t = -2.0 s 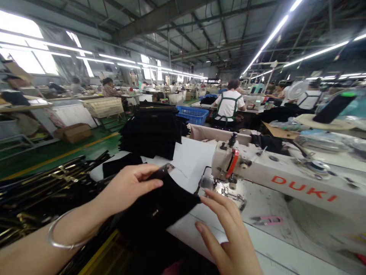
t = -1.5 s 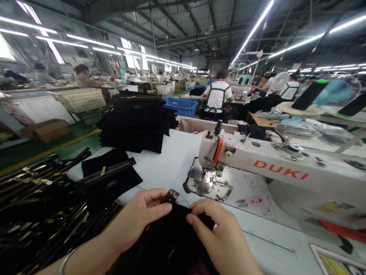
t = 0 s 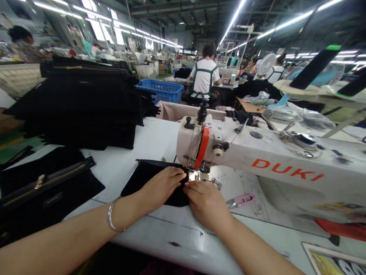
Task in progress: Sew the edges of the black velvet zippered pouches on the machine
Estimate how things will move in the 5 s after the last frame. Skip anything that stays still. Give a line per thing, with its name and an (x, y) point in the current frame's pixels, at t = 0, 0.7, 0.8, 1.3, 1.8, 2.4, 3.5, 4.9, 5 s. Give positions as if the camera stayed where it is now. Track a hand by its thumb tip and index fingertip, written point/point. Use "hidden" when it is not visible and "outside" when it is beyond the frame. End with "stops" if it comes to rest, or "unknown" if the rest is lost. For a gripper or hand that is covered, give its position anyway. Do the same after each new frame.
black velvet zippered pouch: (153, 182) (154, 181) (154, 178) (155, 180) (155, 178) (158, 177) (160, 175) (163, 159) (163, 157)
left hand: (180, 184)/(188, 178) (178, 183)/(190, 179) (179, 182)/(189, 179) (180, 183)/(189, 181) (181, 183)/(191, 178) (174, 193)/(185, 189) (179, 200)/(187, 200) (183, 179)/(188, 181) (183, 176)/(187, 178)
right hand: (190, 195)/(181, 192) (189, 195)/(181, 193) (189, 195)/(181, 192) (190, 195)/(181, 193) (188, 194)/(180, 193) (200, 186)/(201, 183) (189, 206)/(187, 208) (191, 204)/(187, 192) (191, 204)/(186, 191)

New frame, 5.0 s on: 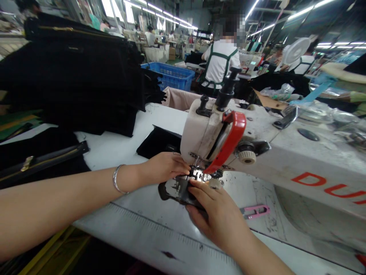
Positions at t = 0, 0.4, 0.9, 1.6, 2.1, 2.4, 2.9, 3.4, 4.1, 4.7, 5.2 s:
black velvet zippered pouch: (164, 149) (165, 147) (153, 201) (158, 204) (160, 201) (159, 202) (159, 202) (157, 205) (167, 181) (172, 160) (176, 145)
left hand: (186, 173)/(190, 176) (186, 168)/(190, 170) (175, 193)/(188, 188) (151, 266)/(175, 245) (146, 237)/(168, 232) (148, 230)/(165, 227) (153, 258)/(170, 252) (152, 268)/(169, 260) (165, 226)/(179, 229) (182, 189)/(186, 192) (189, 169)/(190, 173)
right hand: (192, 206)/(187, 191) (192, 205)/(188, 191) (192, 205)/(187, 192) (187, 252)/(183, 247) (171, 266)/(168, 261) (172, 266)/(167, 256) outside/(165, 269) outside/(168, 273) (180, 240)/(174, 229) (193, 205)/(187, 192) (196, 193)/(191, 180)

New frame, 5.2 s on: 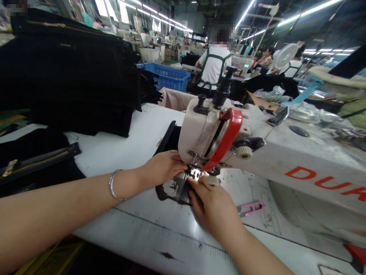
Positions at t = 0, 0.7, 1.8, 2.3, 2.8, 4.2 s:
black velvet zippered pouch: (173, 145) (146, 183) (145, 190) (149, 184) (158, 164) (160, 155)
left hand: (187, 169)/(187, 173) (182, 188)/(184, 186) (166, 222)/(179, 212) (173, 214)/(184, 202) (182, 191)/(189, 181) (186, 175)/(189, 177)
right hand: (194, 193)/(188, 179) (196, 193)/(188, 184) (196, 209)/(185, 208) (197, 204)/(183, 197) (198, 197)/(188, 180) (197, 187)/(191, 187)

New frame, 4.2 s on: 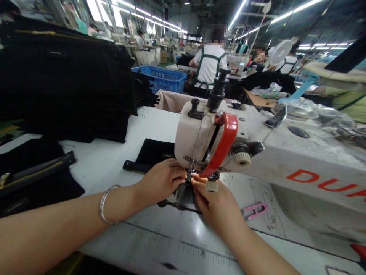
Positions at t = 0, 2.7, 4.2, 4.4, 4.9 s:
black velvet zippered pouch: (158, 159) (56, 60) stops
black velvet zippered pouch: (29, 191) (22, 252) hidden hidden hidden
left hand: (185, 178)/(189, 180) (39, 219)/(61, 205) outside outside (125, 231)/(125, 235)

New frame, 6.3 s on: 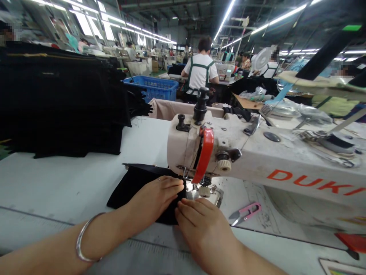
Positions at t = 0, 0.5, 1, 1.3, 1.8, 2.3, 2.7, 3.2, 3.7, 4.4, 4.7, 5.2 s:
black velvet zippered pouch: (146, 192) (145, 191) (147, 190) (148, 191) (150, 189) (153, 183) (153, 182) (154, 166) (156, 158) (145, 233) (149, 229) (154, 204)
left hand: (176, 197)/(188, 193) (177, 194)/(188, 192) (167, 219)/(184, 208) (170, 208)/(182, 197) (170, 214)/(186, 206) (173, 217)/(183, 216) (174, 214)/(182, 214) (179, 191)/(183, 192) (181, 177)/(183, 179) (171, 199)/(185, 201) (179, 198)/(188, 196) (146, 204)/(148, 202)
right hand: (180, 220)/(172, 213) (180, 219)/(172, 212) (214, 205)/(202, 201) (191, 213)/(190, 207) (184, 230)/(180, 227) (186, 228)/(182, 223) (187, 228)/(181, 219) (187, 219)/(183, 199) (187, 218)/(182, 197) (190, 221)/(178, 207) (192, 218)/(181, 203) (190, 216)/(178, 202)

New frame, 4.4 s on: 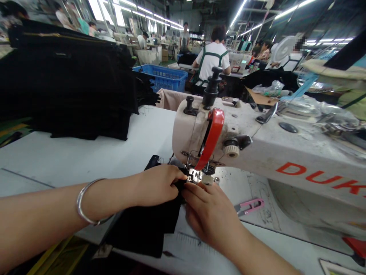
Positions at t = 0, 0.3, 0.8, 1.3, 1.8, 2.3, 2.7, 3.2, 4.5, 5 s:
black velvet zippered pouch: (148, 212) (151, 210) (157, 188) (159, 199) (160, 200) (158, 197) (162, 183) (168, 165) (151, 164) (148, 188)
left hand: (173, 185)/(187, 189) (181, 185)/(190, 185) (149, 186)/(152, 186) (149, 264)/(169, 241) (164, 257)/(179, 250) (160, 255)/(172, 254) (162, 232)/(177, 232) (175, 205)/(180, 203) unknown
right hand: (191, 208)/(180, 194) (192, 205)/(182, 190) (191, 203)/(180, 189) (179, 269)/(172, 264) outside/(174, 267) (180, 269)/(172, 259) (181, 250)/(173, 235) (187, 217)/(180, 202) (192, 196)/(187, 183) (195, 197)/(189, 191)

